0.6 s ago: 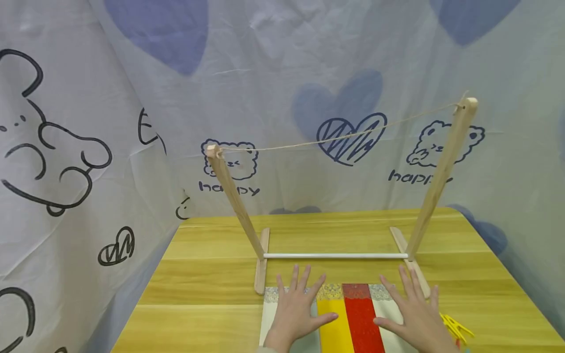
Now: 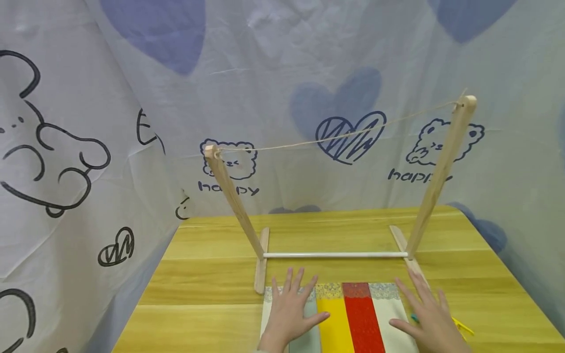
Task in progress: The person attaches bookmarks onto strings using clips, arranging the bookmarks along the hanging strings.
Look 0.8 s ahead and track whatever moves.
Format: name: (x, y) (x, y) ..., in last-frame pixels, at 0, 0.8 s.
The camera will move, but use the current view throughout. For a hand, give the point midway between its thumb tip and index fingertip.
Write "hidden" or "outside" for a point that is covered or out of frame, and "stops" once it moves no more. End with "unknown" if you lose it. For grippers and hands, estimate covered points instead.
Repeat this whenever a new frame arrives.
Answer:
left hand: (319, 287) (303, 286)
right hand: (382, 290) (405, 301)

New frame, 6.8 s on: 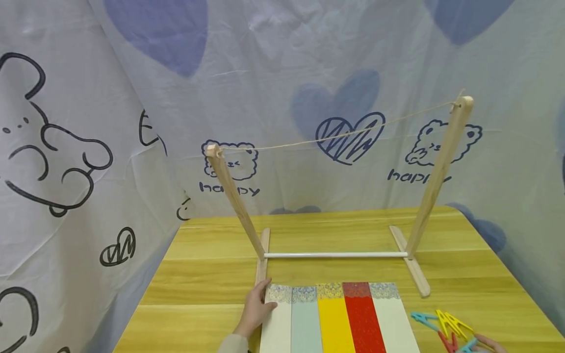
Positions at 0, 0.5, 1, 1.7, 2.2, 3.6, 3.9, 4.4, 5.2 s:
cream bookmark with patterned ends: (277, 326) (279, 319) (282, 309) (282, 286) (282, 274) (280, 242) (279, 235) (278, 229) (274, 222)
blue clothespin: hidden hidden (449, 316) (430, 290) (417, 265) (363, 199) (354, 184) (336, 157) (289, 139)
left hand: (272, 284) (271, 275) (271, 261) (267, 240) (264, 229) (257, 202) (257, 195) (253, 191) (247, 185)

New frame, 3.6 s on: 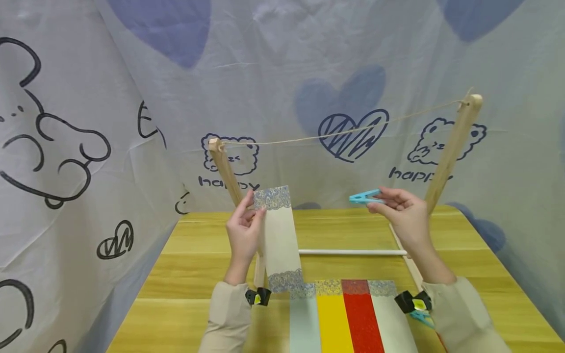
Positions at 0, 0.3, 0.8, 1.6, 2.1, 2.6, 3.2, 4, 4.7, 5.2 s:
cream bookmark with patterned ends: (280, 239) (279, 232) (279, 226) (275, 219) (273, 214) (270, 211) (264, 211) (260, 208) (260, 207) (270, 197)
blue clothespin: (365, 197) (357, 182) (339, 154) (292, 135) (276, 133) (268, 142) (266, 153) stops
left hand: (258, 198) (257, 191) (254, 187) (248, 181) (246, 175) (244, 174) (242, 171) (245, 168) (243, 172) (247, 178)
right hand: (366, 196) (361, 181) (344, 155) (299, 139) (285, 137) (277, 144) (276, 152) (271, 154) (271, 140) (306, 138)

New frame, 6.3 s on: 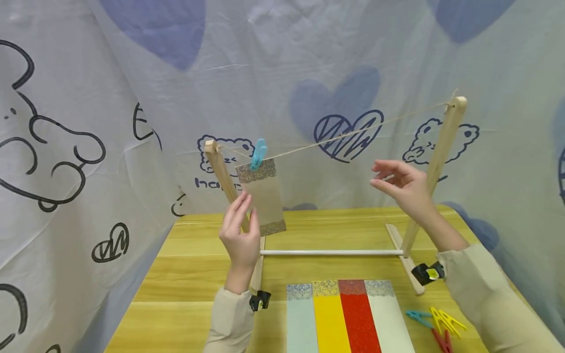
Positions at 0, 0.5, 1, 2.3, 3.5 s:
left hand: (252, 201) (259, 218) (268, 234) (295, 277) (301, 299)
right hand: (367, 174) (383, 194) (396, 219) (419, 291) (436, 327)

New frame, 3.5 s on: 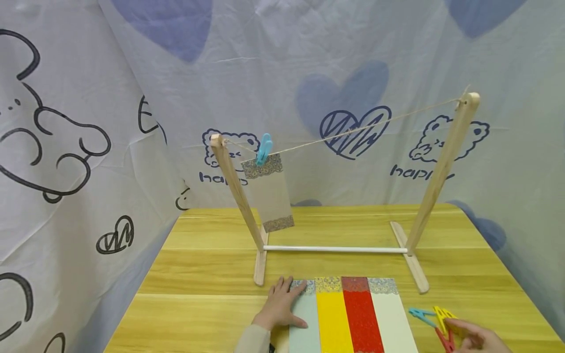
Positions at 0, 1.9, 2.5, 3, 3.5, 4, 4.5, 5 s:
pale blue bookmark with patterned ends: (305, 319) (305, 319) (305, 319) (302, 318) (304, 319) (302, 314) (301, 308) (304, 302)
red clothespin: (446, 340) (446, 338) (446, 330) (446, 328) (445, 323) (440, 318) (430, 304) (421, 279)
left hand: (304, 295) (303, 295) (303, 291) (298, 281) (297, 280) (296, 272) (294, 265) (295, 256)
right hand: (441, 327) (430, 326) (430, 321) (428, 315) (425, 311) (423, 303) (416, 289) (412, 268)

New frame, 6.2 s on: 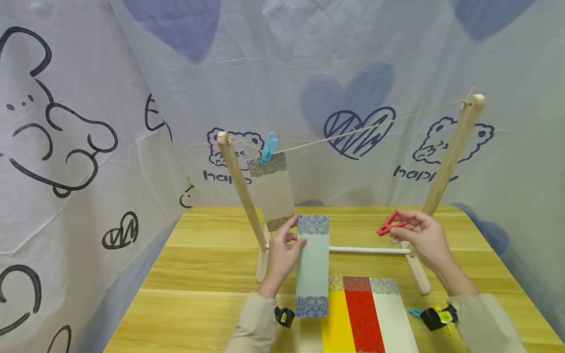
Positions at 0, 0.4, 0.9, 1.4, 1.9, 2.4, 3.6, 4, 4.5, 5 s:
pale blue bookmark with patterned ends: (313, 265) (313, 255) (313, 243) (317, 229) (316, 220) (315, 211) (308, 202) stops
red clothespin: (391, 225) (379, 203) (367, 181) (354, 159) (332, 145) (318, 137) (312, 149) stops
left hand: (299, 224) (297, 215) (296, 205) (298, 193) (295, 185) (291, 178) (289, 170) stops
right hand: (385, 218) (377, 199) (366, 179) (354, 159) (334, 147) (321, 139) (315, 146) (315, 146) (315, 148) (308, 141)

